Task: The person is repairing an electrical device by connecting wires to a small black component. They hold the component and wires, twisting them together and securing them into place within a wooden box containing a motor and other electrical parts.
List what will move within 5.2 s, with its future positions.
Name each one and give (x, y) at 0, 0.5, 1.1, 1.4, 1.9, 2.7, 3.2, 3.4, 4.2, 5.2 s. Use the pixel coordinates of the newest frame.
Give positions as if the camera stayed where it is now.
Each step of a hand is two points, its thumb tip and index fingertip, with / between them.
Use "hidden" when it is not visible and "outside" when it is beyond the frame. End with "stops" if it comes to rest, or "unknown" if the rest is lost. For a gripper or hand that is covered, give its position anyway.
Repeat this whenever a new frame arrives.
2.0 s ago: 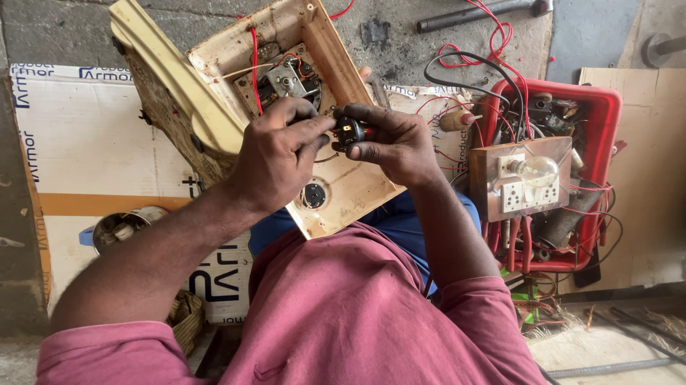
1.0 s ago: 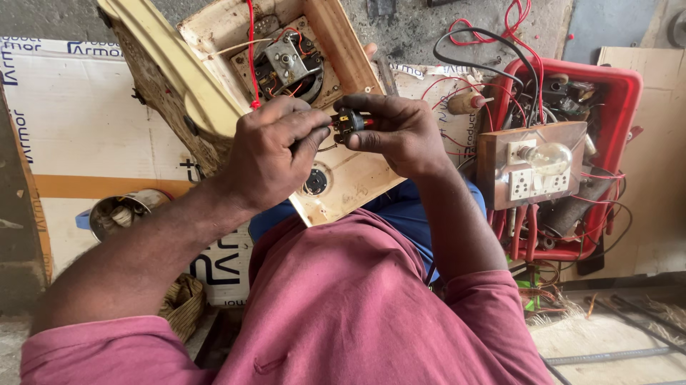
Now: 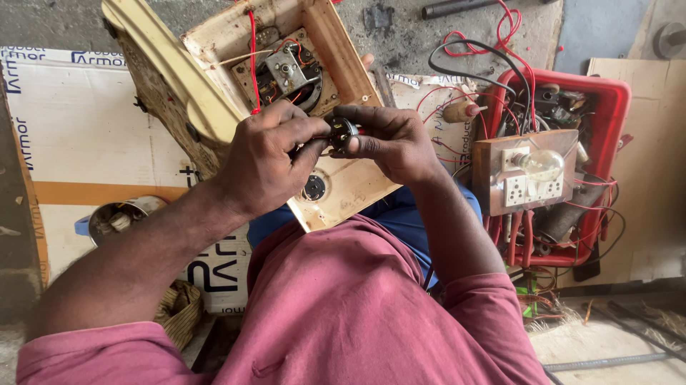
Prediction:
thin beige wire: hidden hidden hidden (296, 140) (296, 140) (308, 147) (307, 146) (305, 145) (291, 142) (301, 142)
left hand: (321, 144)/(325, 127) (308, 118)/(303, 128) (298, 132)/(296, 125) (301, 203)/(293, 185) (291, 187)/(284, 165) (292, 197)/(305, 181) (298, 186)/(303, 173) (294, 177)/(292, 164) (296, 171)/(291, 163) (295, 195)/(287, 187)
right hand: (351, 143)/(339, 108) (334, 156)/(331, 112) (340, 141)/(345, 112) (357, 142)/(351, 115) (312, 184)/(316, 177) (327, 179)/(333, 168) (326, 176)/(335, 163) (311, 198)/(305, 185) (300, 195)/(306, 176) (302, 182)/(311, 181)

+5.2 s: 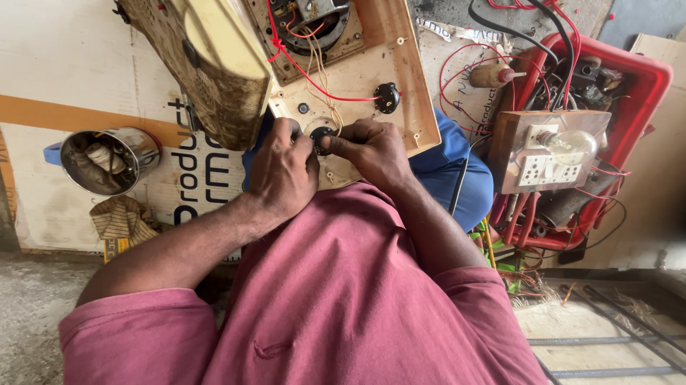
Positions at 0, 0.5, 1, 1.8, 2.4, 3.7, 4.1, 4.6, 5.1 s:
left hand: (313, 156)/(305, 146) (314, 151)/(311, 152) (319, 159)/(321, 145) (315, 138)/(312, 130) (321, 172)/(308, 151) (326, 165)/(319, 123) (308, 135)/(302, 114) (316, 139)/(308, 121) (323, 167)/(309, 155)
right hand: (324, 143)/(332, 143) (328, 147)/(331, 141) (338, 151)/(329, 139) (324, 166)/(324, 157) (319, 149)/(326, 139) (333, 156)/(329, 133) (333, 163)/(332, 152) (324, 171)/(324, 158) (320, 137)/(322, 131)

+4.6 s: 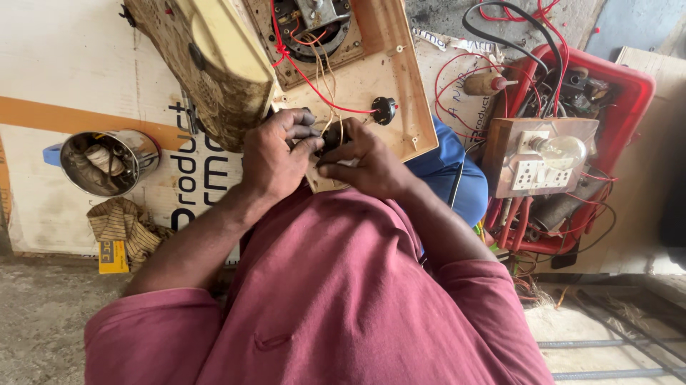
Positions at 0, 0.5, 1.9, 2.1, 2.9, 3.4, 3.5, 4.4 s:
thin beige wire: (332, 98) (331, 93) (342, 114) (336, 96) (332, 89) (337, 109) (335, 109) (333, 65)
left hand: (318, 140)/(311, 122) (326, 167)/(312, 155) (340, 155)/(352, 133) (367, 167)/(380, 151) (369, 148)/(368, 136) (360, 164)/(368, 156) (354, 160)/(366, 152) (319, 114)/(321, 104)
right hand: (326, 171)/(326, 159) (322, 139)/(324, 132) (375, 162)/(364, 155) (385, 172)/(372, 177) (460, 165)/(445, 151) (386, 176)/(376, 185) (399, 185)/(387, 197) (350, 80)/(356, 65)

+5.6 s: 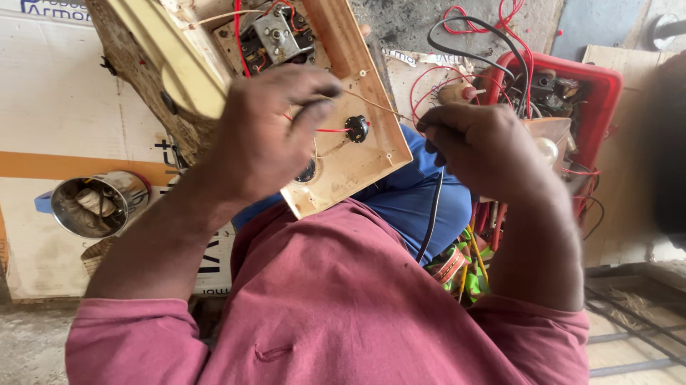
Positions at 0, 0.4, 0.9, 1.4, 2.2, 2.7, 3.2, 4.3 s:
black rotary switch with red lead: (357, 128) (357, 128) (357, 128) (357, 128) (374, 124) (374, 127) (368, 130) (363, 131)
thin beige wire: (354, 95) (315, 101) (306, 91) (287, 67) (289, 85) (290, 97) (290, 100) (292, 114)
left hand: (327, 103)/(335, 91) (365, 147)/(370, 136) (358, 142)/(361, 138) (335, 116)/(334, 114) (314, 78)/(311, 77) (328, 148)/(320, 148) (332, 164)/(324, 158) (352, 156)/(345, 136)
right hand: (432, 130)/(424, 126) (405, 155)/(392, 152) (376, 143)/(359, 143) (463, 176)/(448, 175) (374, 141)/(378, 106) (378, 141)/(380, 112) (375, 146)/(375, 115) (369, 149)/(371, 116)

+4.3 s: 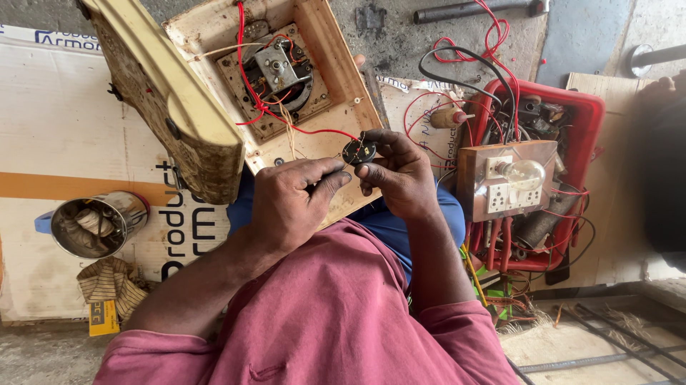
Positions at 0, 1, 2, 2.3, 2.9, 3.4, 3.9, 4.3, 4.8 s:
black rotary switch with red lead: (359, 152) (359, 151) (357, 139) (368, 134) (380, 140) (385, 139) (370, 142) (355, 137) (351, 140)
thin beige wire: (290, 137) (293, 136) (291, 126) (294, 125) (298, 122) (300, 118) (301, 115) (287, 114) (286, 118)
left hand: (347, 176)/(340, 157) (350, 174)/(346, 153) (346, 157)/(353, 147) (339, 152)/(346, 141) (319, 160)/(326, 145) (316, 151)/(316, 146) (332, 148)/(332, 142) (326, 142)/(327, 141) (328, 154)/(325, 150)
right hand: (364, 168)/(366, 136) (364, 170)/(362, 141) (357, 160)/(354, 136) (355, 157)/(348, 141) (343, 165)/(343, 154) (343, 165)/(344, 157) (343, 159)/(350, 128) (347, 158)/(355, 129) (348, 163)/(355, 133)

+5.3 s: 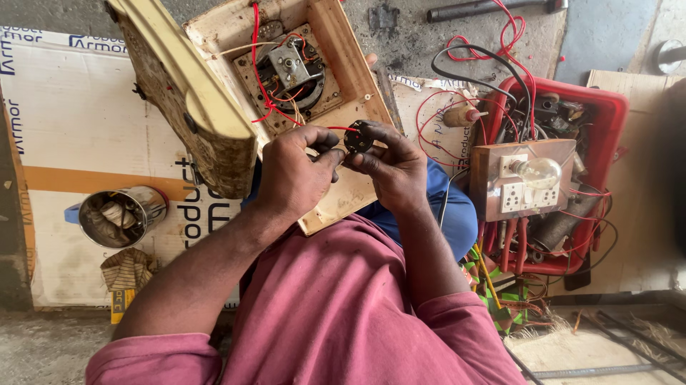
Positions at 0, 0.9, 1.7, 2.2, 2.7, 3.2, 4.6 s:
black rotary switch with red lead: (359, 137) (357, 137) (361, 137) (360, 137) (359, 135) (356, 142) (355, 151)
thin beige wire: (297, 115) (303, 114) (307, 117) (305, 117) (299, 109) (297, 115) (318, 114)
left hand: (341, 152)/(337, 143) (342, 138)/(335, 132) (354, 154)/(352, 152) (344, 170)/(349, 168) (330, 145)/(333, 146) (333, 154)/(340, 146) (342, 159)/(350, 154)
right hand: (359, 159)/(365, 128) (358, 159)/(361, 135) (363, 158)/(367, 129) (361, 154)/(367, 134) (352, 154)/(366, 136) (354, 163)/(364, 142) (355, 165)/(353, 140)

